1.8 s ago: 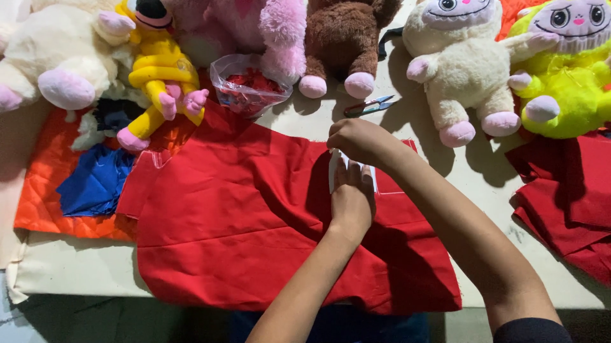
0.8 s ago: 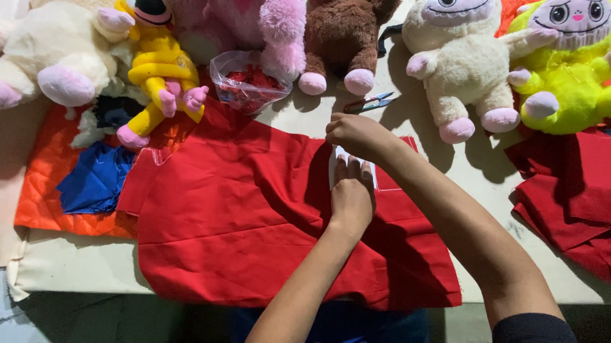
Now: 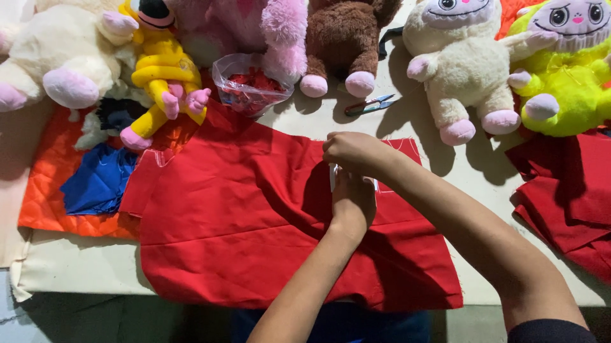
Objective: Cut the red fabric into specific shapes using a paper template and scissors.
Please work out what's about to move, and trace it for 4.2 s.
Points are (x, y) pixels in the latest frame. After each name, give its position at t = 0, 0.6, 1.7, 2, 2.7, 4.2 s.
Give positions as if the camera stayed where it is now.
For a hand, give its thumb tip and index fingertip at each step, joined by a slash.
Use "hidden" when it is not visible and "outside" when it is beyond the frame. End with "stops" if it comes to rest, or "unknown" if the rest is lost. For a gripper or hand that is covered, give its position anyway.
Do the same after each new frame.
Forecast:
white paper template: (351, 171) (351, 164) (353, 164) (355, 173) (310, 130) (308, 112)
yellow tailor's chalk: hidden hidden hidden hidden (386, 133) (316, 114)
left hand: (365, 197)/(359, 190) (359, 201)/(354, 202) (357, 187)/(355, 195) (370, 188)/(366, 189) (311, 142)/(309, 141) (334, 132)/(318, 114)
right hand: (335, 160)/(337, 164) (334, 170)/(332, 173) (336, 187)/(332, 188) (335, 163)/(324, 170) (386, 135)/(387, 123) (365, 144)/(367, 138)

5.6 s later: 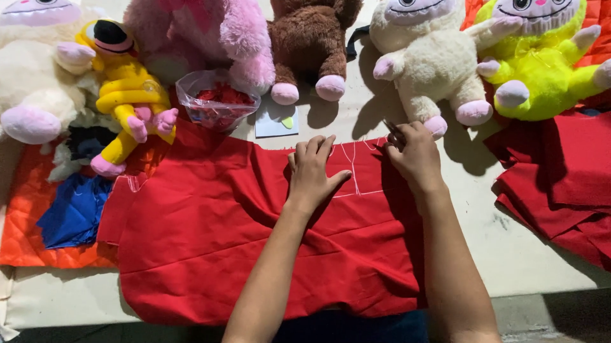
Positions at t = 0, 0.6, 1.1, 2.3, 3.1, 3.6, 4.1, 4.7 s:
small thread snips: (395, 134) (409, 134) (402, 141) (384, 158) (381, 160) (371, 168) stops
left hand: (349, 175)/(333, 139) (354, 161)/(343, 132) (353, 167)/(355, 158) (343, 172)/(345, 167) stops
right hand: (389, 144)/(395, 131) (393, 150)/(393, 135) (382, 160)/(381, 144) (379, 148)/(383, 172) (380, 156)/(381, 170) (365, 165)/(365, 175) (368, 166)/(366, 172) (369, 161)/(369, 169)

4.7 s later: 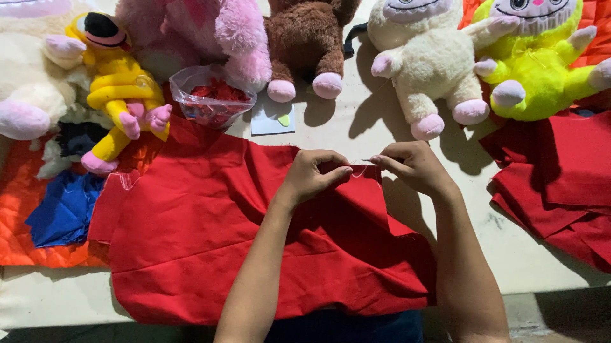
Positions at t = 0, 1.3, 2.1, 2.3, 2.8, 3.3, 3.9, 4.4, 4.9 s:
small thread snips: (375, 161) (352, 162) (348, 163) (349, 160) (349, 165) (346, 164) (357, 150) (388, 145) (401, 132)
left hand: (351, 169)/(353, 164) (355, 175)/(353, 130) (352, 172)/(342, 114) (349, 174)/(338, 120) (350, 174)/(335, 116) (347, 170)/(330, 110) (347, 169)/(329, 111) (360, 173)/(352, 138) (347, 160)/(346, 155)
right hand: (375, 157)/(375, 165) (361, 159)/(360, 165) (354, 160)/(356, 164) (353, 156)/(354, 163) (352, 160)/(355, 163) (348, 161)/(349, 166) (360, 146)/(356, 155) (369, 157)/(371, 152) (390, 132)/(382, 140)

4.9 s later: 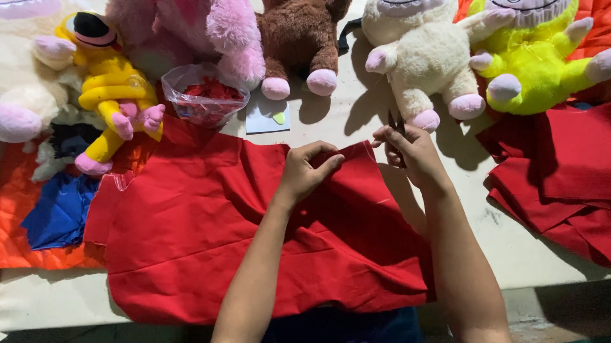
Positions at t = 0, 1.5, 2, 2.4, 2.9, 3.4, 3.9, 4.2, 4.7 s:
small thread snips: (397, 129) (369, 157) (365, 157) (365, 158) (364, 157) (362, 157) stops
left hand: (343, 158)/(342, 153) (341, 165)/(343, 145) (343, 164)/(344, 142) stops
right hand: (386, 128)/(378, 137) (370, 151)/(371, 169) (367, 152)/(370, 170) (366, 152)/(370, 171) (367, 152)/(369, 169) (366, 153)/(367, 168) (364, 153)/(367, 169) (364, 151)/(368, 170) (360, 150)/(361, 170)

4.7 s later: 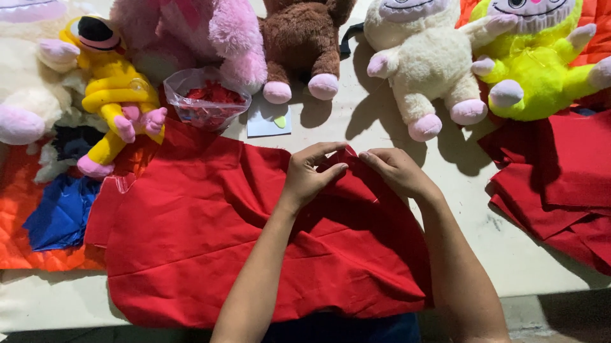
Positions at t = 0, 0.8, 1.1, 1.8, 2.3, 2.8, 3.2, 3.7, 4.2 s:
small thread snips: (363, 157) (360, 155) (360, 154) (355, 149) (353, 146) (355, 146) (380, 144) (348, 164) (371, 148)
left hand: (345, 166)/(346, 142) (346, 165)/(345, 142) (346, 165)/(345, 141) (347, 165)/(344, 137) (348, 166)/(343, 135) (347, 167)/(343, 137) (335, 185)/(338, 151) (333, 164)/(337, 148) (342, 161)/(341, 157)
right hand: (362, 153)/(363, 173) (362, 151)/(364, 173) (361, 148)/(365, 173) (357, 140)/(362, 166) (355, 141)/(358, 167) (362, 142)/(363, 165) (369, 150)/(374, 140) (345, 169)/(350, 158) (358, 148)/(359, 145)

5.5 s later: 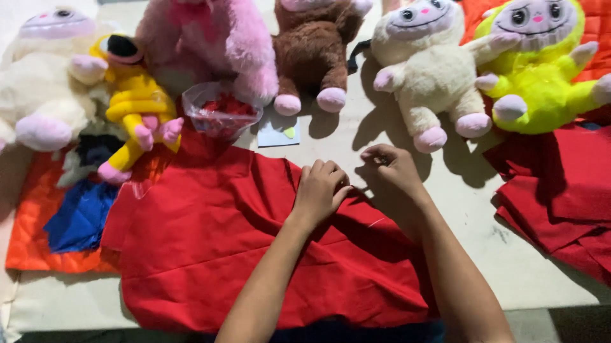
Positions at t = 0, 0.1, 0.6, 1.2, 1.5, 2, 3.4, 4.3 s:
large red fabric with chalk outlines: (267, 236) (267, 238) (269, 233) (268, 231) (267, 229) (273, 227) stops
small thread snips: (379, 159) (373, 165) (375, 165) (369, 157) (378, 155) (417, 138) (411, 138) (416, 132)
left hand: (349, 190)/(343, 185) (351, 185)/(344, 178) (333, 178)/(336, 142) (315, 151)/(320, 153) (322, 154)/(318, 144) (317, 153)/(313, 147) (376, 210)/(402, 217) (316, 142)/(311, 143)
right hand: (362, 164)/(359, 158) (355, 173)/(352, 166) (366, 178)/(369, 182) (353, 168)/(350, 162) (361, 166)/(364, 162) (394, 150)/(398, 150) (404, 156)/(406, 153) (397, 147)/(397, 143)

